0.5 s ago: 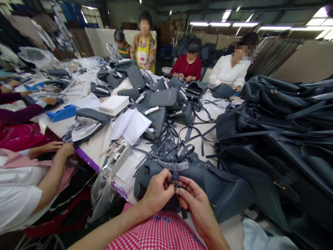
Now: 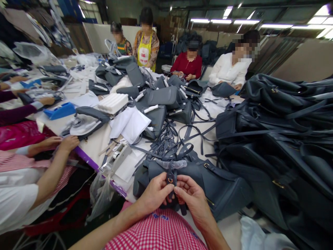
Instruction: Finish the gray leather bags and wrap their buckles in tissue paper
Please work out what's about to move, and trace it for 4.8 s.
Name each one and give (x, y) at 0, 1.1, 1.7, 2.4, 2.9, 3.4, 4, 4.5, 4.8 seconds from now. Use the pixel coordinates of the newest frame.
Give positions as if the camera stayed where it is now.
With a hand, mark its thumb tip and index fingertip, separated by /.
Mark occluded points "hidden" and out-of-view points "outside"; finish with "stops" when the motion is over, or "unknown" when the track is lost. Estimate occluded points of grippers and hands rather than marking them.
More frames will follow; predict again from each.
gray leather bag with buckle strap: (188, 185) (189, 185) (189, 183) (189, 178) (198, 180) (195, 177) stops
left hand: (175, 185)/(174, 184) (172, 178)/(172, 184) (176, 184)/(175, 184) (176, 178)/(172, 174) (191, 185)/(187, 191) (190, 180)/(186, 187) (188, 180)/(184, 186) (190, 180)/(185, 185) (186, 180)/(182, 185)
right hand: (175, 187)/(176, 180) (171, 195)/(179, 190) (172, 211)/(173, 200) (248, 234)/(248, 234) (254, 237)/(253, 237) (247, 243)/(251, 240) (245, 234)/(239, 225) (229, 228)/(236, 219) outside

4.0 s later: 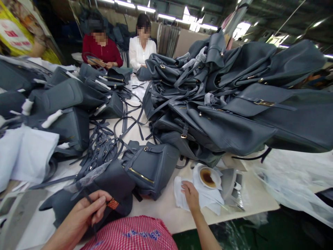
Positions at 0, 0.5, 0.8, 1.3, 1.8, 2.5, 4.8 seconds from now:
left hand: (107, 195)/(111, 200) (108, 194)/(112, 198) (104, 196)/(109, 201) (106, 194)/(110, 198) (105, 195)/(109, 200) (106, 196)/(110, 200) (91, 197)/(98, 197)
right hand: (184, 185)/(180, 181) (175, 189)/(178, 178) (202, 180)/(204, 179) (175, 196)/(175, 189) (179, 194)/(178, 197) (182, 191)/(181, 193) (168, 183)/(168, 182)

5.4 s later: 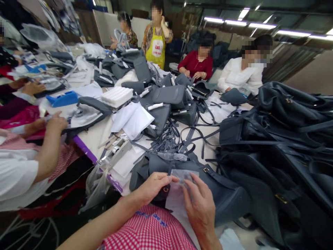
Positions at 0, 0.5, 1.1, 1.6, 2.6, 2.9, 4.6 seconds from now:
small white tissue paper sheet: (181, 190) (183, 195) (173, 192) (170, 190) (183, 191) (184, 189) (171, 191)
left hand: (174, 178)/(179, 183) (166, 181)/(166, 185) (169, 182)/(166, 184) (159, 172)/(157, 167) (181, 175)/(174, 178) (182, 174)/(176, 179) (175, 181)/(174, 181)
right hand: (188, 187)/(188, 182) (186, 186)/(185, 185) (178, 183)/(175, 179) (170, 182)/(171, 173) (186, 206)/(182, 193) (190, 197)/(193, 182) unknown

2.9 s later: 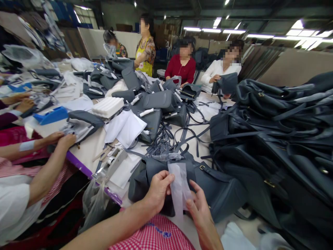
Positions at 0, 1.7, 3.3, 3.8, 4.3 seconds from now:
gray leather bag with buckle strap: (185, 186) (181, 187) (185, 179) (186, 180) (187, 182)
small white tissue paper sheet: (180, 189) (167, 194) (165, 182) (165, 180) (165, 177)
left hand: (176, 174)/(171, 181) (170, 183)/(170, 182) (170, 170)/(164, 171) unknown

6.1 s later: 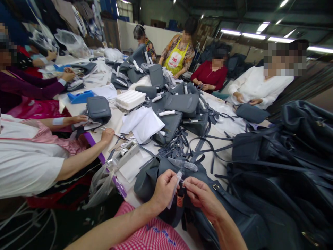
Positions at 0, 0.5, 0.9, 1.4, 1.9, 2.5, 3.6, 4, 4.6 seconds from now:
small white tissue paper sheet: (175, 189) (172, 189) (174, 181) (174, 180) (174, 182) (175, 180) (169, 193) (169, 196) (175, 189)
piece of clear tape: (182, 182) (177, 178) (177, 176) hidden hidden hidden hidden hidden hidden
left hand: (179, 176)/(177, 182) (177, 180)/(176, 183) (176, 180)/(176, 182) (174, 179)/(171, 180) (176, 178)/(173, 182) (173, 182)/(174, 188) (176, 181)/(171, 181) (178, 184)/(173, 185) (176, 185)/(175, 189)
right hand: (184, 181)/(187, 190) (177, 178)/(179, 186) (176, 176)/(178, 186) (172, 175)/(176, 172) (183, 170)/(177, 174) (176, 180)/(177, 188) (178, 179)/(175, 180) (179, 177)/(179, 176) (181, 179)/(182, 177)

